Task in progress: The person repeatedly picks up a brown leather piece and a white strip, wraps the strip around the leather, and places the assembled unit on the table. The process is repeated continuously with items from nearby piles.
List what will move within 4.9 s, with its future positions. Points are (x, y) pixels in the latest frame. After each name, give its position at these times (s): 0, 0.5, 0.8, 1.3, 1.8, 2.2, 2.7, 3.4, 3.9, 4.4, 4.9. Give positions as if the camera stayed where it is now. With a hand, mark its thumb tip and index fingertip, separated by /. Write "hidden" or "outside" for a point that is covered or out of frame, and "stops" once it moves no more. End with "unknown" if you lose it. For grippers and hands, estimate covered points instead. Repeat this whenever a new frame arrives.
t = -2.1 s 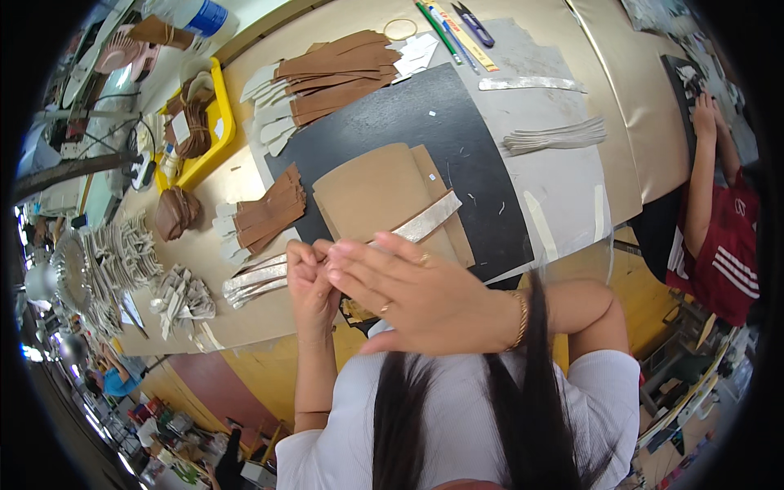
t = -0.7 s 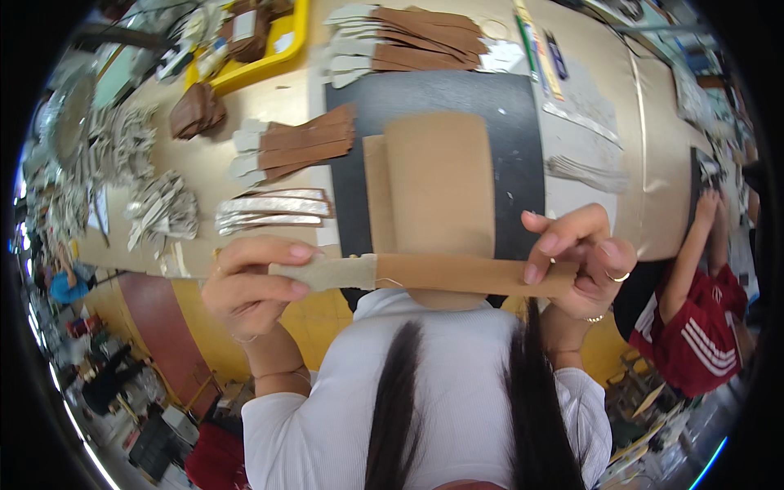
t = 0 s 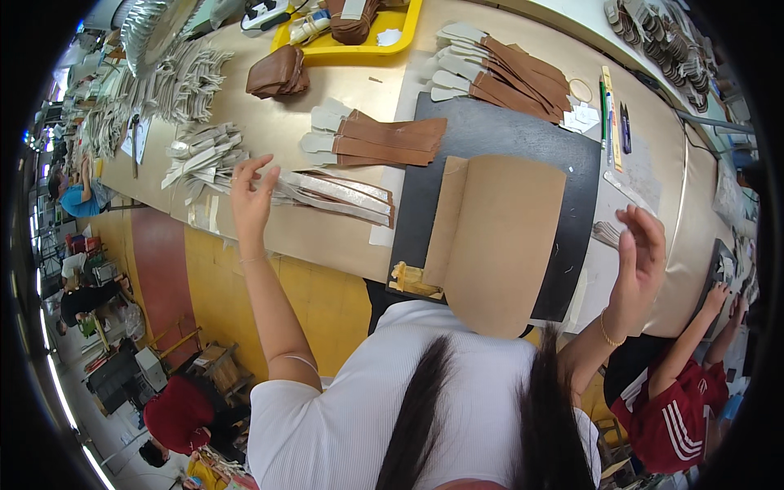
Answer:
brown leather strap with grey tab: (374, 147) (374, 142) (357, 141) (347, 141) (473, 152) (496, 240) (479, 229) (481, 224) (445, 214) (458, 215) (428, 194)
white strip: (627, 191) (627, 191) (623, 189) (638, 191) (677, 186) (687, 224) (678, 234) (670, 235) (659, 229) (661, 224) (656, 216)
left hand: (279, 170)/(272, 159) (321, 120)/(303, 117) (314, 122)/(300, 115) (303, 119)/(295, 116) (343, 215)/(321, 167) (449, 220)/(453, 203) (443, 209)/(444, 191) (418, 202)/(422, 172) (361, 185)/(363, 157) (367, 186)/(371, 162) (332, 169)/(337, 146)
right hand: (623, 236)/(636, 209) (637, 211)/(640, 195) (622, 197)/(624, 181) (640, 194)/(645, 191) (680, 201)/(685, 197) (686, 238)/(687, 226) (692, 226)/(691, 218) (681, 225)/(682, 215) (668, 218)/(671, 212) (668, 215)/(670, 209) (667, 208)/(670, 198)

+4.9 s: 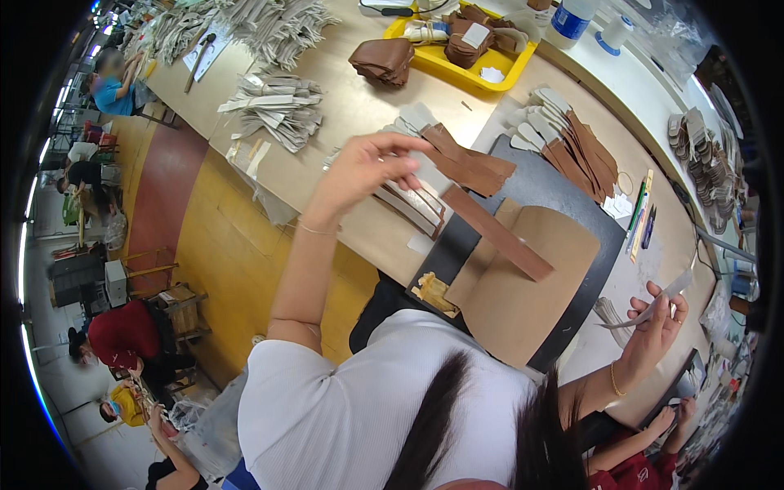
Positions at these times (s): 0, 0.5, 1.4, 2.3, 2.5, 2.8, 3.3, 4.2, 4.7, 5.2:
brown leather strap with grey tab: (481, 222) (454, 169) hidden (619, 262) (579, 278) (554, 297) (539, 287) stops
white strip: (655, 303) (657, 299) (652, 293) (667, 308) (658, 324) (627, 327) (539, 287) stops
curled brown leather strap with grey tab: hidden hidden (556, 149) (567, 206) stops
left hand: (417, 166)/(425, 148) (420, 139)/(427, 124) (513, 123)/(501, 106) (580, 207)/(580, 197) (559, 250)/(560, 240) (525, 269)/(528, 263) (525, 238)/(527, 262) (514, 267)/(521, 255) (517, 266)/(515, 244) (519, 273)/(517, 251)
right hand: (666, 299)/(671, 292) (665, 295)/(670, 287) (660, 291)/(663, 287) (666, 311)/(670, 309) (662, 326)/(669, 318) (632, 335)/(632, 327) (547, 287)/(548, 291) (552, 299)/(557, 299) (556, 297)/(564, 298) (553, 296)/(572, 307)

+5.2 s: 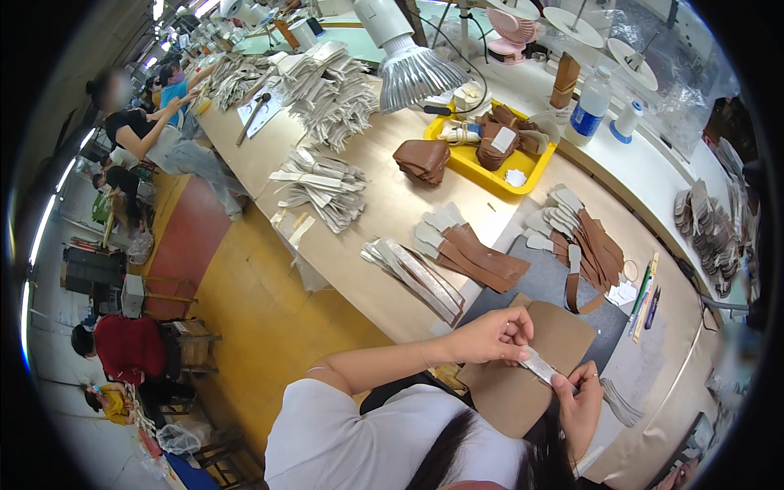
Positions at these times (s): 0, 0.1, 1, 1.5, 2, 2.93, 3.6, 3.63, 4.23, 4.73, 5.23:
brown leather strap with grey tab: (549, 369) (551, 370) (522, 361) (523, 364) (519, 368) (525, 367) (432, 280) stops
white strip: (545, 371) (547, 372) (521, 367) (525, 370) (520, 372) (525, 370) (432, 283) stops
brown leather strap with grey tab: hidden hidden hidden hidden hidden hidden (469, 260) (469, 260) (460, 256) (492, 267) (525, 432)
white strip: hidden hidden hidden hidden hidden hidden hidden hidden (618, 393) (621, 397) (637, 418)
left hand: (527, 357)/(527, 338) (525, 354)/(526, 334) (498, 336)/(500, 315) (494, 336)/(496, 313) (493, 335)/(495, 314) (497, 341)/(500, 319) (389, 245)/(392, 239) (386, 243)/(388, 236) (428, 211)/(415, 210) (447, 210)/(437, 207) (519, 360)/(534, 344)
right hand: (556, 377)/(573, 387) (558, 379)/(573, 386) (554, 381)/(554, 387) (553, 382)/(546, 384) (543, 402)/(547, 385) (538, 417)/(567, 376) (608, 402)/(614, 395) (608, 402)/(614, 395) (613, 395)/(622, 384) (610, 397)/(616, 395) (643, 413)/(646, 416)

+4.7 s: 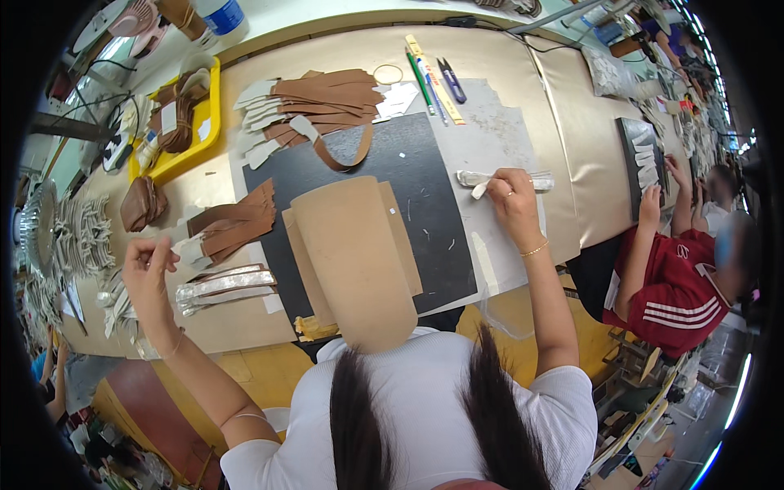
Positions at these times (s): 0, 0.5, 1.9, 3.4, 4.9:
brown leather strap with grey tab: (227, 238) (381, 356) (349, 286) (371, 273) (337, 284)
white strip: (502, 181) (545, 183) (345, 284) (372, 284) (338, 298)
left hand: (165, 239)/(161, 244) (274, 318)/(271, 288) (319, 296)/(323, 274) (305, 284)/(286, 262) (296, 287)/(277, 260)
right hand: (492, 191)/(494, 185) (544, 173)/(551, 173) (334, 286)/(346, 280) (391, 287)/(417, 275) (394, 260)/(399, 246)

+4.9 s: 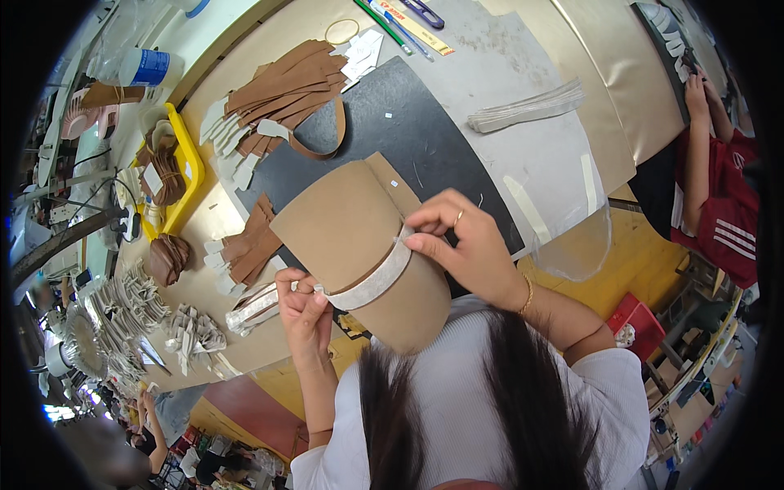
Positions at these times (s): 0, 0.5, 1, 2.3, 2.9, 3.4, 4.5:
brown leather strap with grey tab: (370, 271) (377, 261) (378, 268) (253, 308) stops
white strip: (379, 281) (386, 266) (381, 278) (255, 312) stops
brown leather strap with grey tab: hidden hidden hidden (261, 229) (268, 244) (256, 250) (402, 269)
white strip: hidden hidden hidden (516, 102) (518, 104) (518, 103) (678, 73)
left hand: (322, 295)/(298, 271) (316, 306)/(292, 280) (331, 288)/(303, 270) (220, 252)/(212, 255) (236, 278)/(224, 280) (229, 285)/(209, 272) (331, 288)/(332, 268)
right hand: (411, 244)/(415, 223) (430, 267)/(418, 177) (431, 340)/(384, 254) (523, 105)/(514, 92) (521, 110)/(516, 97) (517, 111)/(509, 99) (679, 74)/(671, 66)

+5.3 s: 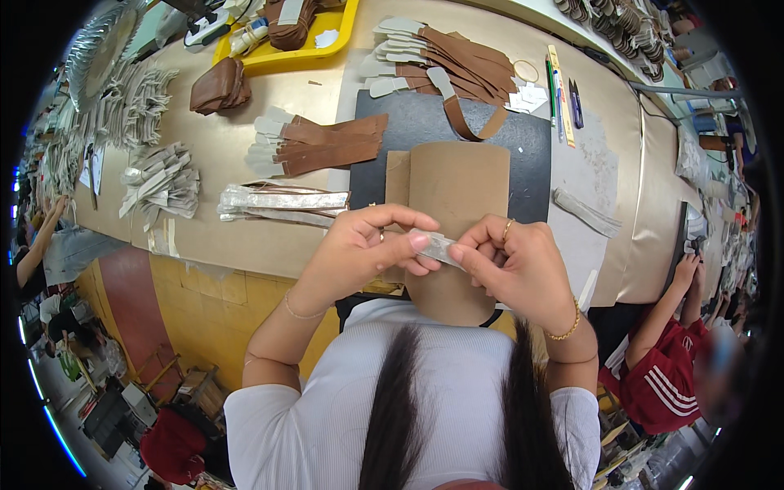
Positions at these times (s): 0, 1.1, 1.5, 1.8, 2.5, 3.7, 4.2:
brown leather strap with grey tab: (451, 254) (455, 253) (455, 251) (447, 254) (424, 255) (438, 250) (442, 255)
white strip: (448, 250) (456, 255) (454, 255) (457, 263) (440, 265) (446, 256) (451, 257)
left hand: (420, 235)/(430, 228) (417, 234)/(407, 198) (414, 236)/(400, 199) (391, 240)/(376, 204) (385, 239)/(370, 203) (390, 250)/(372, 217) (408, 244)/(387, 209)
right hand: (457, 249)/(468, 254) (470, 257)/(485, 258) (473, 260)/(502, 264) (501, 267)/(514, 273) (488, 253)/(488, 259) (546, 262)/(567, 213) (463, 340)/(464, 257)

